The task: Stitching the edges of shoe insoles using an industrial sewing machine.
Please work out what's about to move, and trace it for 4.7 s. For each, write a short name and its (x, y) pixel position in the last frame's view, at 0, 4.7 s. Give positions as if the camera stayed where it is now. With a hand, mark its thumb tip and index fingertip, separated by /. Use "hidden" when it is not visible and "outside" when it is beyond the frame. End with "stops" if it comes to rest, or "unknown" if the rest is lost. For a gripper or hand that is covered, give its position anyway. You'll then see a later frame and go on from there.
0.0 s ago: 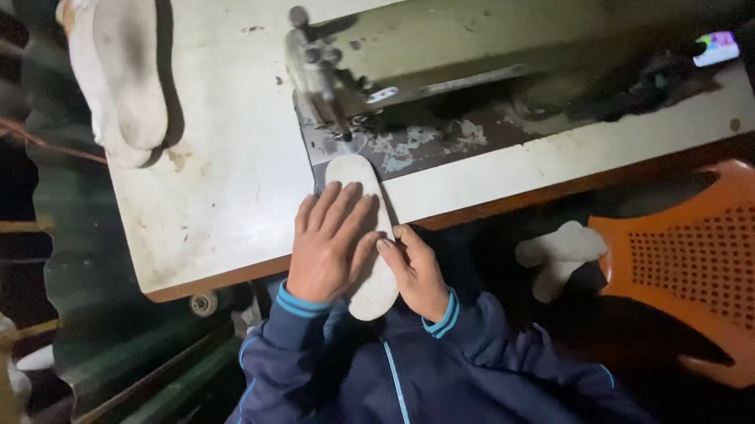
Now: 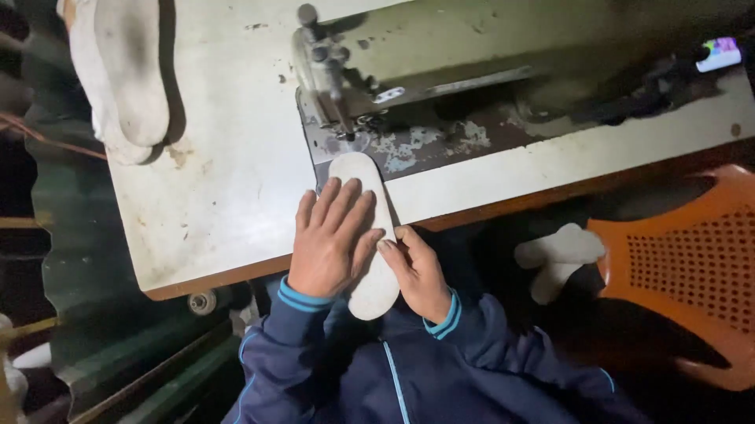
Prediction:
white shoe insole: (365, 236) (331, 206)
left hand: (380, 231)/(371, 196) (324, 241)/(317, 199)
right hand: (384, 245)/(384, 244) outside

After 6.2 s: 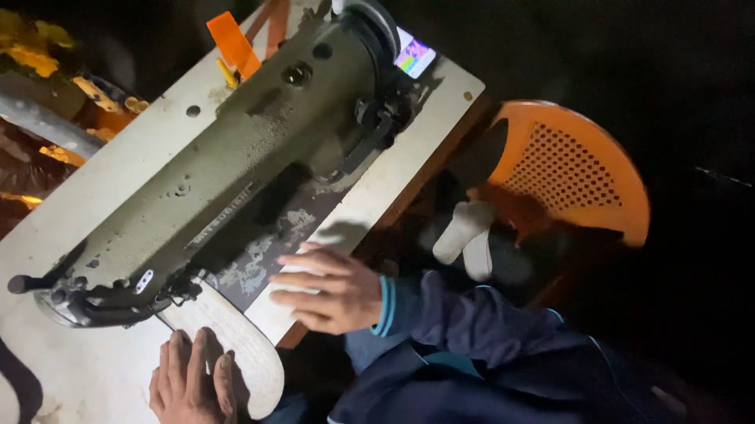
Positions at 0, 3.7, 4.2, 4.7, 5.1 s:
white shoe insole: (222, 342) (202, 336) (201, 329) (193, 322) (187, 319)
left hand: (227, 355)/(204, 333) (269, 389)/(224, 355) (266, 379)/(218, 350) (259, 373)/(211, 346) (250, 369)/(208, 344)

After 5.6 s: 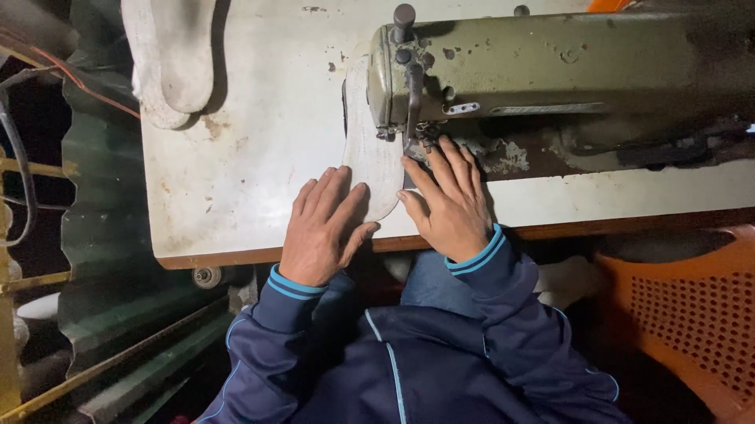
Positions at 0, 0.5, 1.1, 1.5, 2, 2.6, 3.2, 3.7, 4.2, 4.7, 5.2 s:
white shoe insole: (374, 141) (374, 127) (379, 125) (366, 117) (359, 108) (352, 105) (342, 116) (333, 137) (339, 169) (371, 202) (381, 195)
left hand: (376, 227)/(364, 187) (372, 212)/(361, 175) (354, 165)/(356, 135) (359, 125)/(362, 93) (357, 117)/(353, 86) (350, 118)/(338, 86) (334, 134)/(321, 103) (327, 180)/(308, 145) (347, 229)/(319, 193) (385, 276)/(372, 244) (393, 272)/(385, 244)

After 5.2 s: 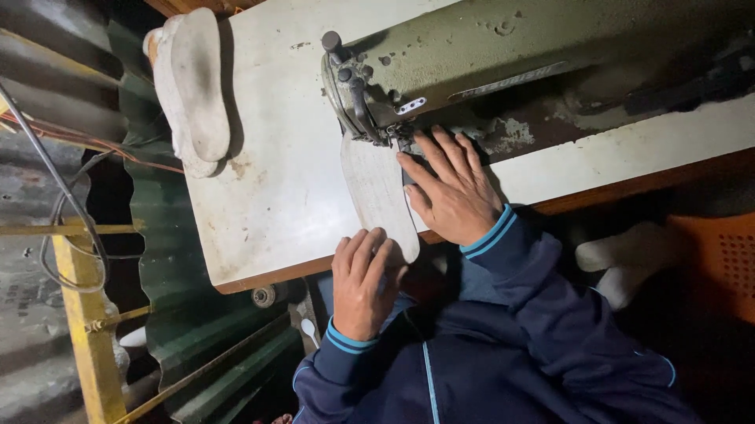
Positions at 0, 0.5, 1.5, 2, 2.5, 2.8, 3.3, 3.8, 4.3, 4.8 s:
white shoe insole: (379, 196) (376, 189) (369, 165) (370, 151) (367, 145) (364, 136) (359, 125) (356, 118) (355, 108) (353, 104)
left hand: (406, 266)/(391, 240) (402, 258)/(386, 226) (402, 242)/(379, 193) (393, 224)/(369, 170) (389, 213)/(365, 159) (362, 171)/(359, 143) (360, 140)/(354, 115) (352, 134)/(348, 107) (341, 130)/(340, 98) (339, 126)/(335, 91)

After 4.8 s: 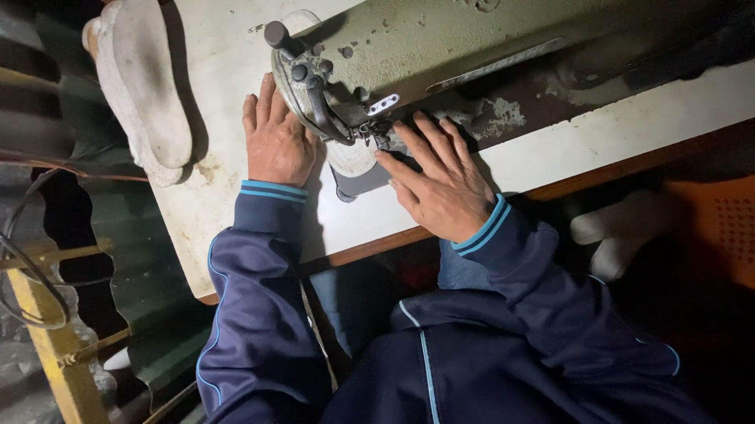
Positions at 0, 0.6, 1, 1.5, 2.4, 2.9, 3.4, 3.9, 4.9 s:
white shoe insole: (323, 97) (319, 93) (310, 96) (296, 118) (310, 173) (353, 202) (380, 205) (382, 202) (376, 188)
left hand: (312, 120)/(303, 81) (306, 119)/(294, 81) (300, 121)/(286, 83) (300, 131)/(278, 108) (322, 195)/(300, 168) (360, 247)/(339, 221) (409, 275)/(381, 238) (413, 275)/(386, 235) (396, 266)/(374, 226)
right hand: (395, 176)/(376, 152) (396, 177)/(378, 154) (396, 179)/(378, 153) (397, 179)/(377, 153) (396, 181)/(378, 157) (396, 181)/(382, 154) (405, 173)/(391, 151) stops

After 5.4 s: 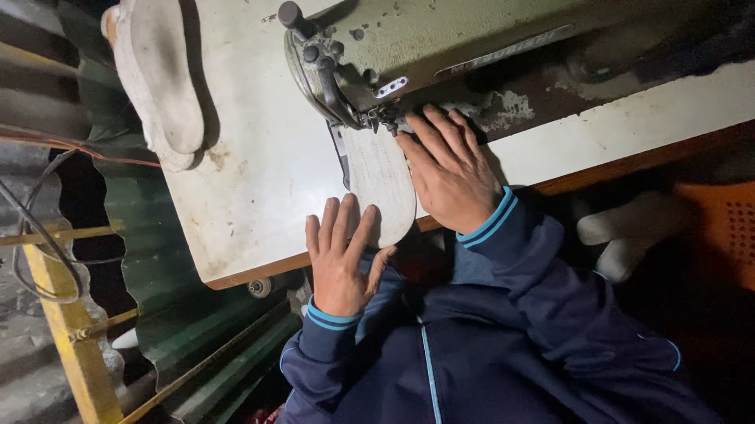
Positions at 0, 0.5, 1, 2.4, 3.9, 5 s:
white shoe insole: (377, 172) (376, 165) (372, 155) (359, 146) (349, 117) (343, 93)

